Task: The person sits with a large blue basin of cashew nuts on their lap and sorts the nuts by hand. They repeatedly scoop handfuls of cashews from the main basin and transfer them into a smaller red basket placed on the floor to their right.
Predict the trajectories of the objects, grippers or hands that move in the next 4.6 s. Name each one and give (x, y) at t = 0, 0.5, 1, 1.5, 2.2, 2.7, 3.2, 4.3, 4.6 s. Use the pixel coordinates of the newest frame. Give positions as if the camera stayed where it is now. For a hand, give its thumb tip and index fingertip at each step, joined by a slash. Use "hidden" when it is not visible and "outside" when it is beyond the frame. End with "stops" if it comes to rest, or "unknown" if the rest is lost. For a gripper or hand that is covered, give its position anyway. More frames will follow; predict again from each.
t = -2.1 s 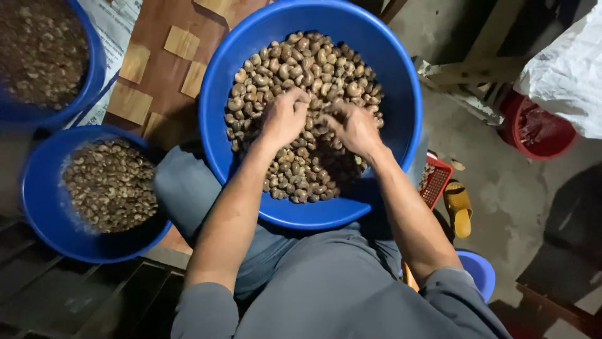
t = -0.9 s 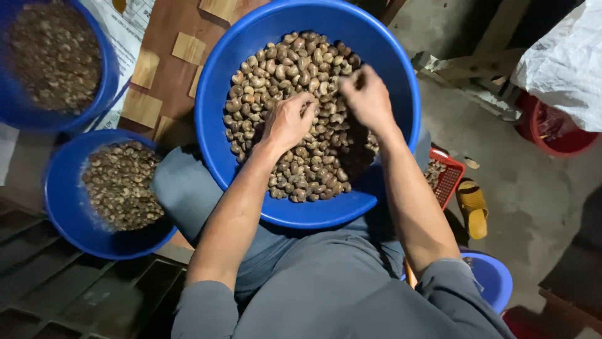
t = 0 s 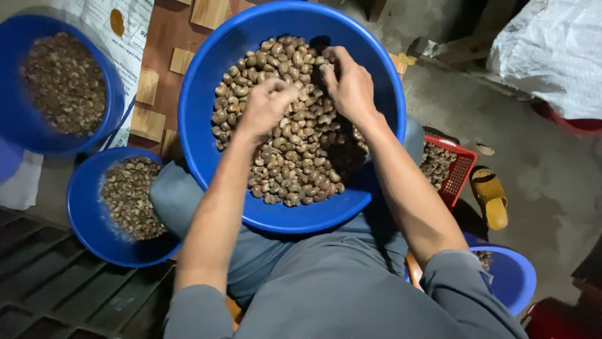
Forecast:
left hand: (297, 92)/(292, 98) (249, 83)/(260, 90) (270, 99)/(280, 92) (277, 99)/(283, 93) (271, 77)/(274, 66) (277, 75)/(280, 72) (272, 90)/(273, 78) (289, 134)/(289, 119) (289, 134)/(290, 120)
right hand: (325, 68)/(325, 56) (322, 63)/(321, 64) (310, 81)/(313, 68) (301, 72)/(304, 75) (303, 90)/(314, 85) (326, 42)/(314, 63) (299, 73)/(306, 62) (328, 98)/(326, 88) (312, 90)/(319, 77)

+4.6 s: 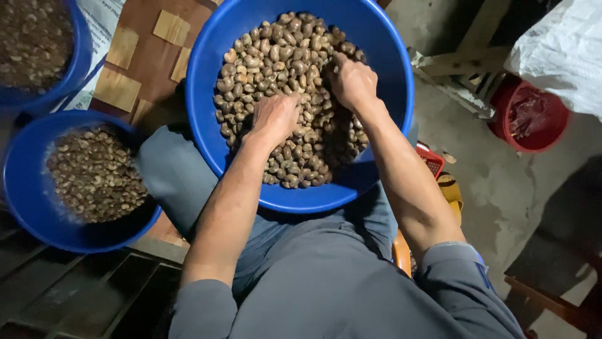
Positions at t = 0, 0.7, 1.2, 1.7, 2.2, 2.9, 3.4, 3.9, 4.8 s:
handful of cashew nuts: hidden hidden hidden hidden hidden (405, 101) hidden hidden (374, 96)
left hand: (300, 111)/(303, 97) (299, 107)/(302, 94) (317, 110)/(318, 103) (320, 133)/(323, 118) (322, 124)/(318, 109) (319, 111)/(320, 109) (315, 106)/(315, 96) (311, 88)/(307, 95) (298, 125)/(314, 113)
right hand: (329, 71)/(335, 59) (334, 64)/(339, 53) (342, 76)/(353, 68) (339, 141)/(340, 130) (351, 89)/(360, 80) (416, 85)/(394, 69) (366, 87)/(360, 87) (357, 84)/(353, 79) (383, 72)/(369, 78)

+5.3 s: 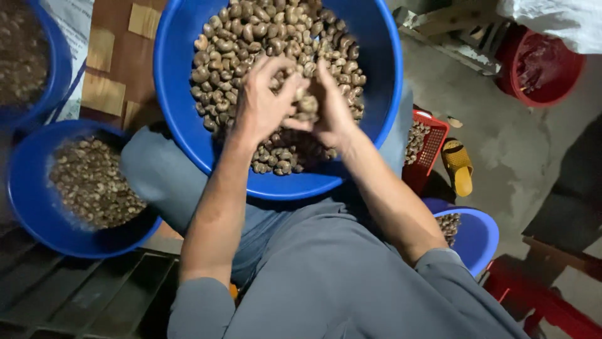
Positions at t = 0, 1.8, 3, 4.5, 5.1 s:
left hand: (295, 75)/(294, 70) (252, 91)/(262, 68) (267, 100)/(274, 96) (282, 111)/(279, 111) (283, 100)/(283, 99)
right hand: (319, 57)/(293, 86) (414, 149)/(409, 142) (303, 95)/(308, 87) (316, 114)/(318, 103) (306, 92)/(312, 77)

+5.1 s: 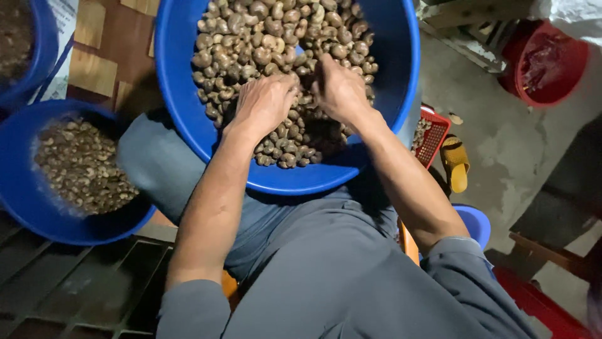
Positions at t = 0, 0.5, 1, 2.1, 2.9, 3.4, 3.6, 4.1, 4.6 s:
handful of cashew nuts: hidden hidden hidden hidden (459, 40) (454, 64) (454, 64) hidden hidden
left hand: (294, 91)/(293, 90) (297, 97)/(297, 92) (298, 99)/(296, 93) (298, 99)/(296, 92) (321, 104)/(329, 87) (340, 93)/(352, 67) (346, 77)/(353, 60) (357, 69)/(352, 62) (308, 70)/(317, 69)
right hand: (316, 83)/(324, 68) (336, 84)/(335, 66) (350, 94)/(352, 76) (361, 63)/(358, 57) (489, 15)/(455, 26) (485, 26)/(461, 39) (484, 30)/(460, 41) (451, 34)/(435, 38) (362, 58)/(358, 52)

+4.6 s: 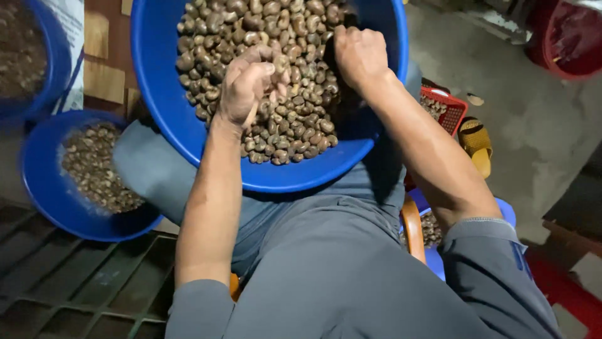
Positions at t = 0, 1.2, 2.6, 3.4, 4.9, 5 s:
left hand: (274, 67)/(284, 65) (299, 82)/(300, 86) (332, 104)/(333, 90) (293, 80)/(293, 59) (315, 81)/(316, 54) (308, 84)/(303, 46)
right hand: (349, 45)/(344, 39) (344, 38)/(345, 47) outside/(408, 18) (371, 89)/(376, 99) (310, 65)/(297, 56) (305, 68)/(296, 63)

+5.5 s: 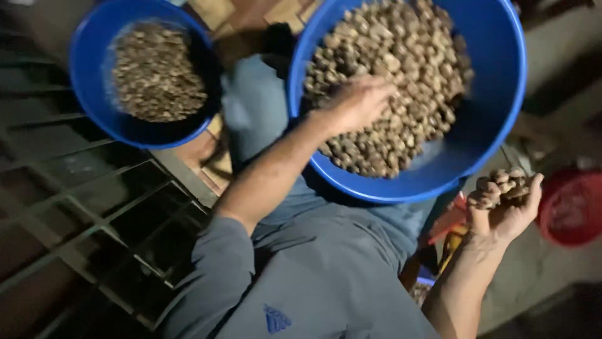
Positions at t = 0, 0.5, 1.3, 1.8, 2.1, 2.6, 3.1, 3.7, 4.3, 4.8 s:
left hand: (384, 102)/(396, 93) (370, 115)/(379, 103) (367, 96)/(370, 92) (365, 110)/(369, 108) (358, 112)/(373, 117) (354, 118)/(358, 122) (356, 108)/(358, 110) (364, 126)/(360, 121) (348, 107)/(370, 111) (349, 104)/(358, 96)
right hand: (535, 179)/(512, 176) (458, 213)/(453, 210) (403, 132)/(399, 120) (394, 140)/(393, 125) (425, 125)/(426, 112) (393, 120)/(400, 122) (391, 122)/(395, 120) (379, 131)/(387, 117) (420, 107)/(417, 113) (387, 128)/(396, 122)

